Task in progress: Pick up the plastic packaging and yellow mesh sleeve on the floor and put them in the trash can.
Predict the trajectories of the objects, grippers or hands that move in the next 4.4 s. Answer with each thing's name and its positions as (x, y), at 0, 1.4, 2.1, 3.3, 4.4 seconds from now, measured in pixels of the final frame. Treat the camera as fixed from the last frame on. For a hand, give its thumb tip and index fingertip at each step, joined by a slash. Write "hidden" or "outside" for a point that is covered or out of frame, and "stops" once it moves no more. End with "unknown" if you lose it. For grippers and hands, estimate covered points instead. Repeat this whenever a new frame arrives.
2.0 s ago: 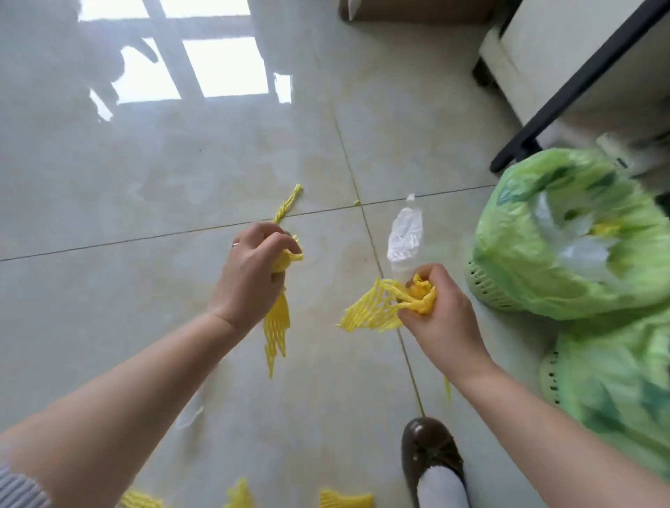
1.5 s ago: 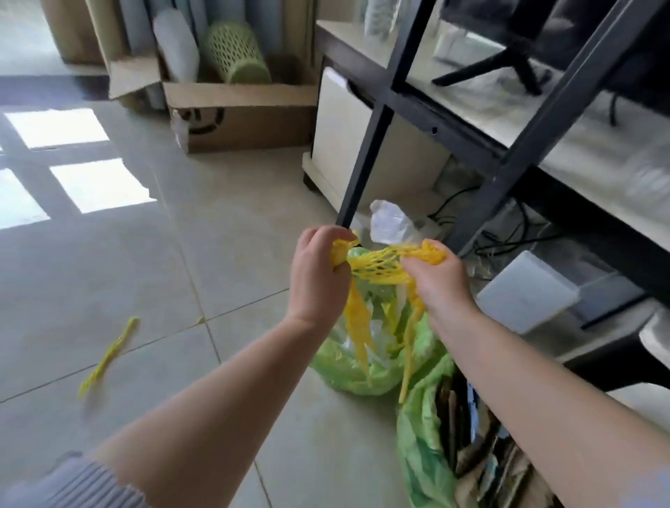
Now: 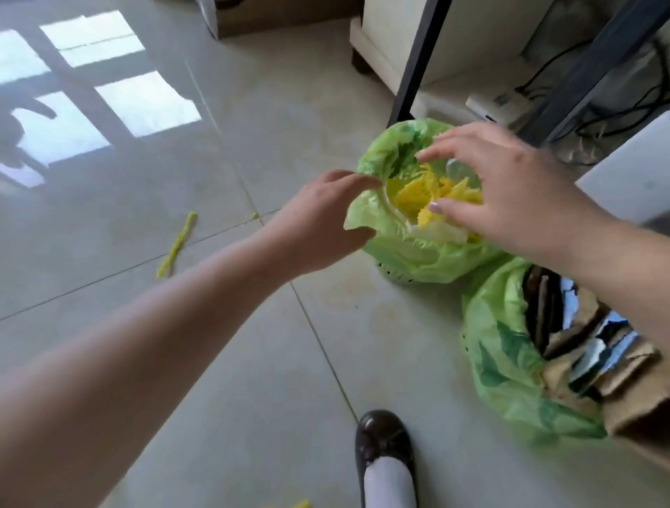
bunch of clear plastic and yellow mesh: hidden outside outside (83, 419) (128, 317)
yellow mesh scrap: hidden outside (111, 482) (135, 363) (174, 276)
clear plastic wrapper: (78, 478) (78, 478) (82, 437) (130, 345) (184, 274)
small crumpled silver wrapper: hidden (157, 332) (157, 332) (144, 325) hidden
twisted yellow mesh strip: (177, 245) (177, 245) (177, 245) (177, 245) (193, 241)
left hand: (374, 230)/(382, 176) outside outside (59, 446)/(55, 420) (107, 323)/(119, 312)
right hand: (430, 203)/(415, 152) outside (110, 468)/(110, 463) (134, 369)/(136, 357) (184, 268)/(182, 263)

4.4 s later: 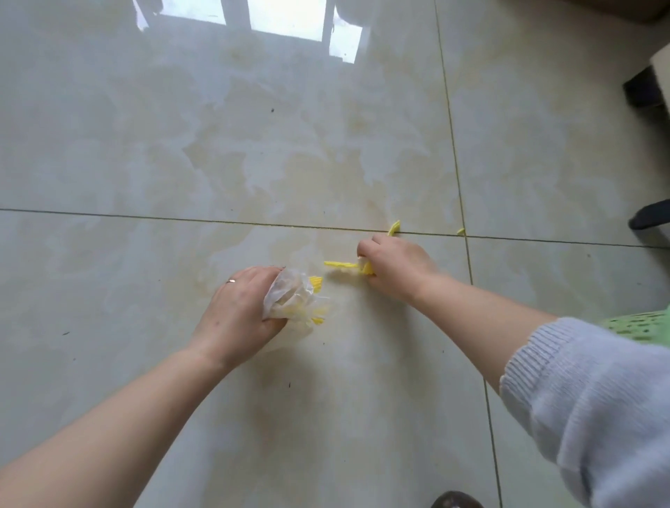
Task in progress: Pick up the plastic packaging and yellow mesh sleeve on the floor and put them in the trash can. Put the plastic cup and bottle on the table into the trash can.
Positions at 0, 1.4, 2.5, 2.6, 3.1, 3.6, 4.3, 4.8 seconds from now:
bunch of clear plastic and yellow mesh: (295, 297) outside outside outside outside hidden hidden hidden
yellow mesh scrap: (354, 266) outside outside hidden hidden hidden hidden hidden
clear plastic wrapper: (361, 266) outside outside hidden hidden hidden hidden hidden
left hand: (288, 306)/(285, 284) outside outside outside unknown
right hand: (367, 260)/(361, 250) outside outside outside unknown

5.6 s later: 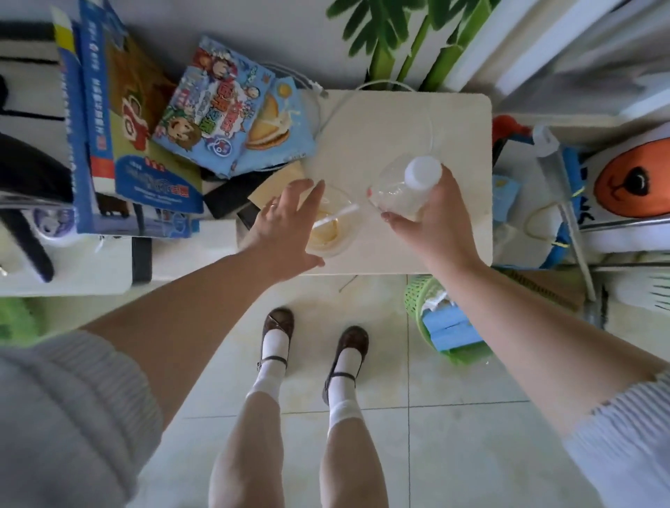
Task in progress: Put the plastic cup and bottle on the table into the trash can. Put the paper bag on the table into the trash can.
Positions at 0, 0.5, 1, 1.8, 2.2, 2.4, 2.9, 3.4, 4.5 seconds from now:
clear plastic cup with straw: (328, 222) (166, 335) outside outside outside outside outside outside outside
clear plastic bottle with white cap: (403, 189) (239, 318) outside outside outside outside outside stops
left hand: (328, 260)/(318, 173) (167, 416)/(57, 345) outside outside outside outside outside outside (291, 386)/(286, 329)
right hand: (377, 209)/(417, 163) (195, 371)/(253, 271) outside outside outside outside outside outside outside

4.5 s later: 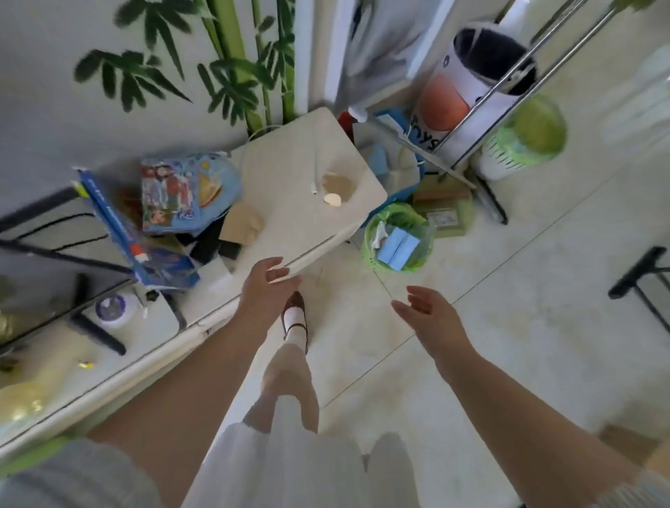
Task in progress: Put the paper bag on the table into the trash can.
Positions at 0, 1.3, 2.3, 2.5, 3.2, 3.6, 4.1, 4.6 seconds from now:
flat brown paper bag: (241, 224) (249, 219) (230, 389) (209, 495) outside outside outside outside
creased brown paper bag: (337, 189) (326, 201) (237, 314) (192, 415) outside outside outside outside
left hand: (300, 274)/(283, 258) (257, 231)/(223, 214) (236, 403)/(235, 398) (225, 503)/(209, 488) outside outside outside outside
right hand: (391, 302)/(403, 287) (319, 200)/(327, 186) (242, 310)/(234, 298) (213, 404)/(184, 395) outside outside outside outside

